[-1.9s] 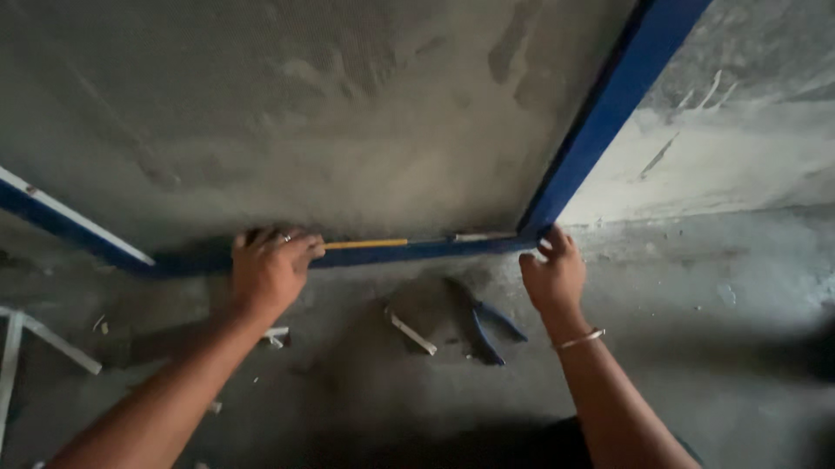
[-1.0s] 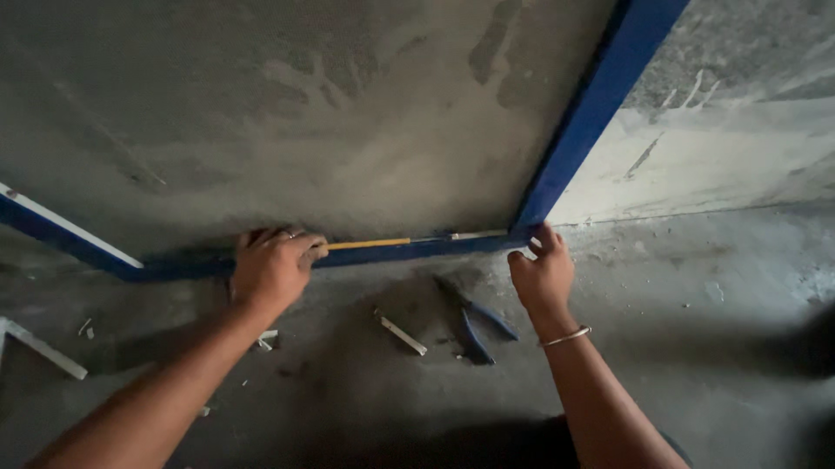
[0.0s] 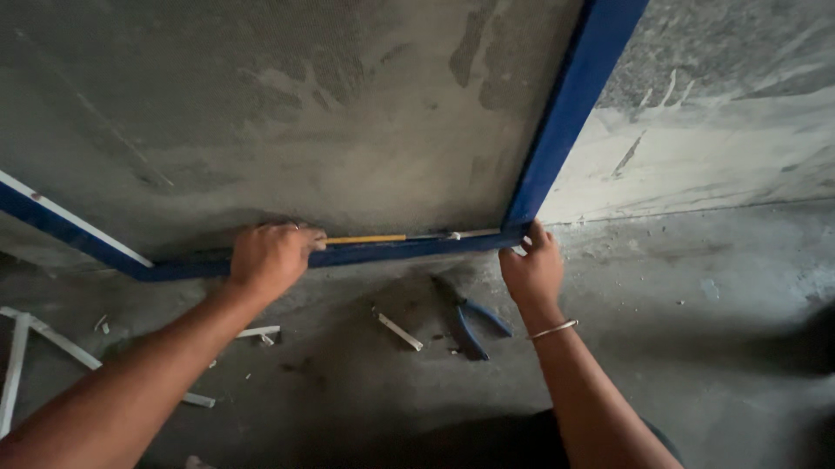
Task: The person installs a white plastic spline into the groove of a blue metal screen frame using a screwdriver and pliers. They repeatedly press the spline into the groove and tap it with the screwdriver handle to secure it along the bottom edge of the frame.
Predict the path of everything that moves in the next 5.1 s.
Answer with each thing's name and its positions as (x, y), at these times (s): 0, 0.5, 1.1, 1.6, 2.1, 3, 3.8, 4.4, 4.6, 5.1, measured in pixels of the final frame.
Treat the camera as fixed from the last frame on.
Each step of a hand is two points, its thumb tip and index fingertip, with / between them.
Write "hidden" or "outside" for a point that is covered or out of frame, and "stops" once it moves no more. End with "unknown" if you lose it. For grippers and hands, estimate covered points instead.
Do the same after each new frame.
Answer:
green-handled screwdriver with yellow shaft: (350, 240) (376, 209) (327, 237) (343, 243) (344, 213) (358, 218) (361, 244) (361, 229) (361, 256) (369, 282)
small white plastic stub: (480, 233) (480, 233) (480, 233) (480, 233) (480, 233) (480, 233) (480, 233) (475, 226) (474, 224) (471, 219)
left hand: (315, 241)/(321, 236) (342, 209)/(340, 209) (286, 253)/(279, 228) (302, 257)/(292, 238) (298, 221)/(290, 203) (325, 231)/(307, 222) (324, 258)/(319, 241) (330, 242)/(318, 228) (321, 282)/(308, 261) (343, 314)/(329, 295)
right hand: (508, 246)/(524, 216) (509, 240)/(522, 215) (503, 245)/(506, 223) (511, 256)/(513, 223) (509, 252)/(506, 224) (506, 259)/(507, 228) (506, 259)/(509, 225) (495, 250)/(495, 225) (489, 245)/(494, 223) (490, 231)/(502, 221)

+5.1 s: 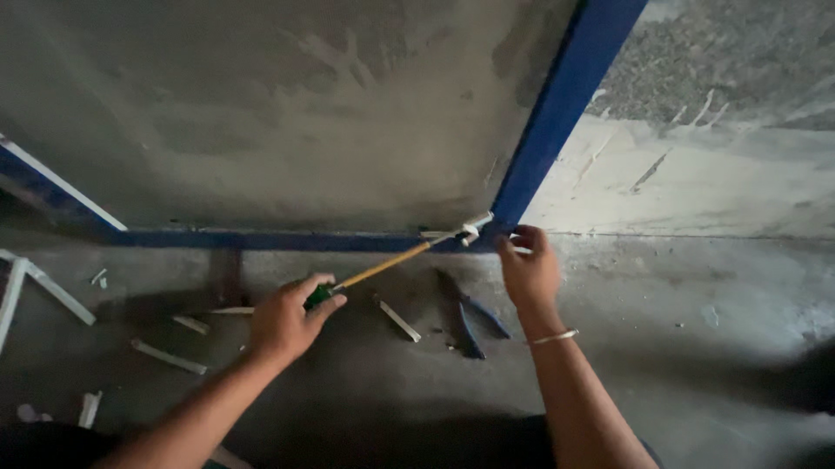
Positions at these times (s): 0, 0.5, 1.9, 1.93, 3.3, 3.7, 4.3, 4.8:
green-handled screwdriver with yellow shaft: (373, 270) (413, 300) (322, 269) (322, 269) (565, 230) (587, 259) (548, 242) (530, 242)
curled white plastic scrap: (471, 233) (523, 263) (474, 314) stops
small white plastic stub: (481, 220) (529, 254) hidden hidden (462, 281) stops
short white spline piece: (436, 233) (436, 233) (436, 233) (436, 233) (441, 229) (431, 227) (417, 224) (407, 221)
left hand: (344, 299)/(332, 278) (356, 343)/(348, 321) (271, 286)/(262, 275) (271, 286)/(262, 275) (464, 264)/(448, 241) (446, 225)/(427, 227) (421, 219)/(407, 228) (406, 207)/(398, 217)
right hand: (500, 233)/(513, 226) (549, 237)/(544, 234) (471, 246)/(469, 233) (471, 248)/(468, 234) (556, 308)/(552, 288) (639, 287)/(622, 262) (598, 260)/(580, 241) (564, 255)/(567, 252)

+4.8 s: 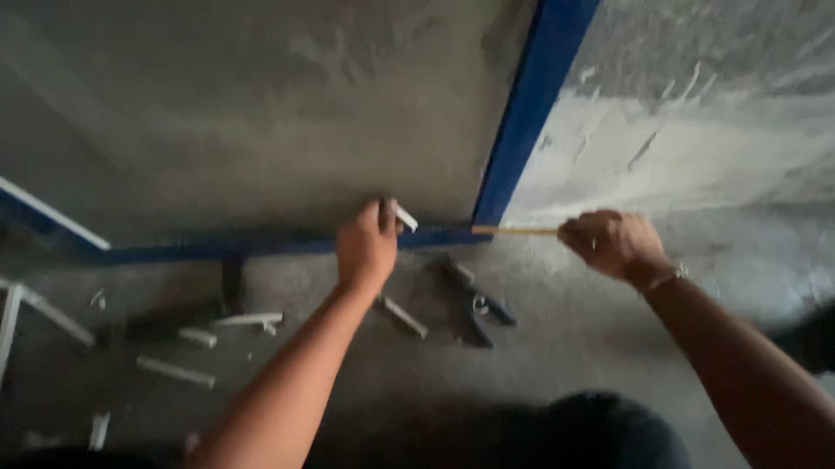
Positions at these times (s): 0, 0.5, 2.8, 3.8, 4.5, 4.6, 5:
green-handled screwdriver with yellow shaft: (528, 231) (512, 298) outside (368, 299) (395, 212) (408, 205) (432, 182)
blue metal screen frame: (300, 246) (300, 246) (264, 232) (275, 235) stops
short white spline piece: (404, 218) (265, 352) hidden (203, 402) stops
long curved white spline piece: hidden hidden (362, 255) (435, 237) stops
left hand: (402, 203)/(395, 214) (267, 332)/(249, 328) (295, 268)/(275, 239) (351, 294)/(351, 293) (386, 95)/(371, 124) (405, 93)/(386, 130) (446, 82)/(428, 128)
right hand: (564, 240)/(567, 236) (543, 301)/(542, 294) (390, 58)/(406, 32) (559, 248)/(554, 243) (459, 319)/(478, 279) stops

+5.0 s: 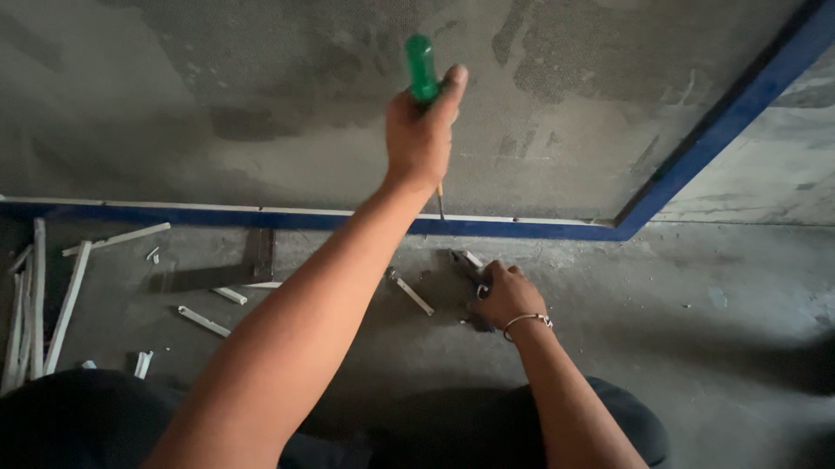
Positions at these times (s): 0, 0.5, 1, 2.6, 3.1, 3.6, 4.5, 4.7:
green-handled screwdriver with yellow shaft: (431, 137) (406, 132) (418, 134) (449, 136) (458, 139) (342, 230) (536, 254) (537, 266)
blue-handled pliers: (475, 278) (571, 177) outside (592, 168) (581, 331) stops
left hand: (461, 81)/(445, 120) (477, 90)/(452, 138) (503, 95)/(478, 138) (520, 91)/(500, 126) (483, 166)/(469, 167) (416, 219)/(419, 194) (402, 220)/(411, 186) (404, 225)/(411, 185)
right hand: (473, 304)/(493, 273) (572, 210)/(581, 184) outside (606, 207)/(621, 192) (528, 85)/(522, 63) (412, 264)/(399, 251) (619, 317)/(585, 276) (617, 334)/(582, 295)

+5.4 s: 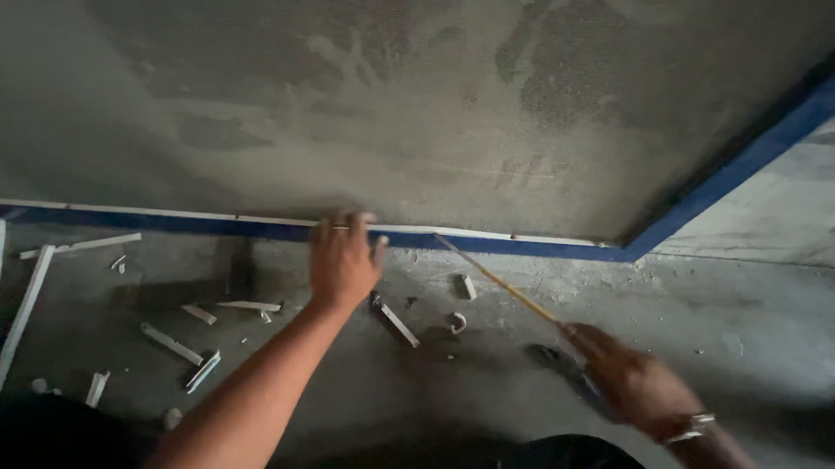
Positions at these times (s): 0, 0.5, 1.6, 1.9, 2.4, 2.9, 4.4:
green-handled screwdriver with yellow shaft: (535, 306) (557, 263) (535, 268) (525, 260) (542, 242) (518, 254) (508, 269)
left hand: (379, 240)/(363, 216) (343, 240)/(322, 227) (343, 238)/(321, 228) (343, 240)/(322, 227) (344, 241)/(323, 225) (342, 240)/(320, 228) (298, 258)/(266, 222)
right hand: (591, 365)/(555, 323) (602, 290)/(578, 262) (581, 294)/(562, 269) (567, 282)/(550, 259) (578, 258)/(564, 244) (566, 283)/(556, 264) (556, 286)/(550, 280)

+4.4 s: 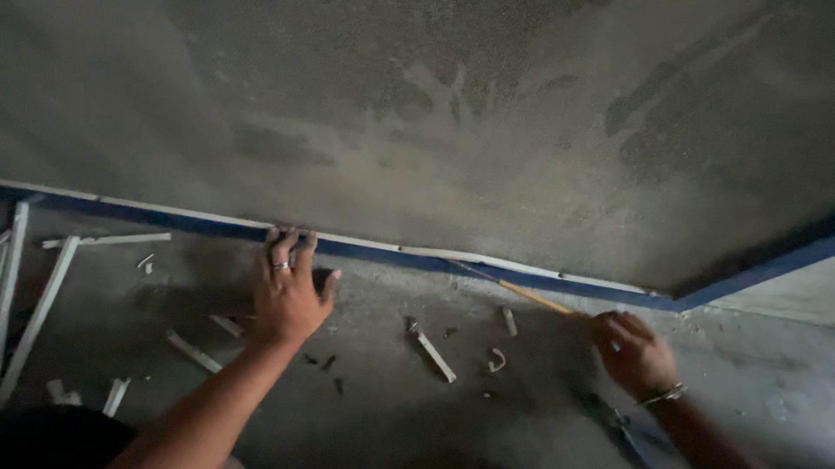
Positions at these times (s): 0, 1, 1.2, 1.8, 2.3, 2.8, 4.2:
green-handled screwdriver with yellow shaft: (548, 302) (538, 297) (548, 293) (444, 281) (676, 259) (747, 323) (765, 291)
long curved white spline piece: (478, 258) (478, 258) (478, 258) (478, 258) (478, 258) (475, 256) (647, 211)
left hand: (336, 272)/(308, 233) (336, 272)/(309, 234) (337, 274)/(310, 235) (336, 272)/(310, 234) (395, 279)/(386, 266) (464, 252)/(465, 260) (626, 253)/(615, 224)
right hand: (598, 327)/(592, 320) (580, 328)/(576, 318) (591, 318)/(585, 305) (496, 306)/(496, 296) (616, 328)/(606, 327) (671, 319)/(656, 322) (662, 303)/(677, 296)

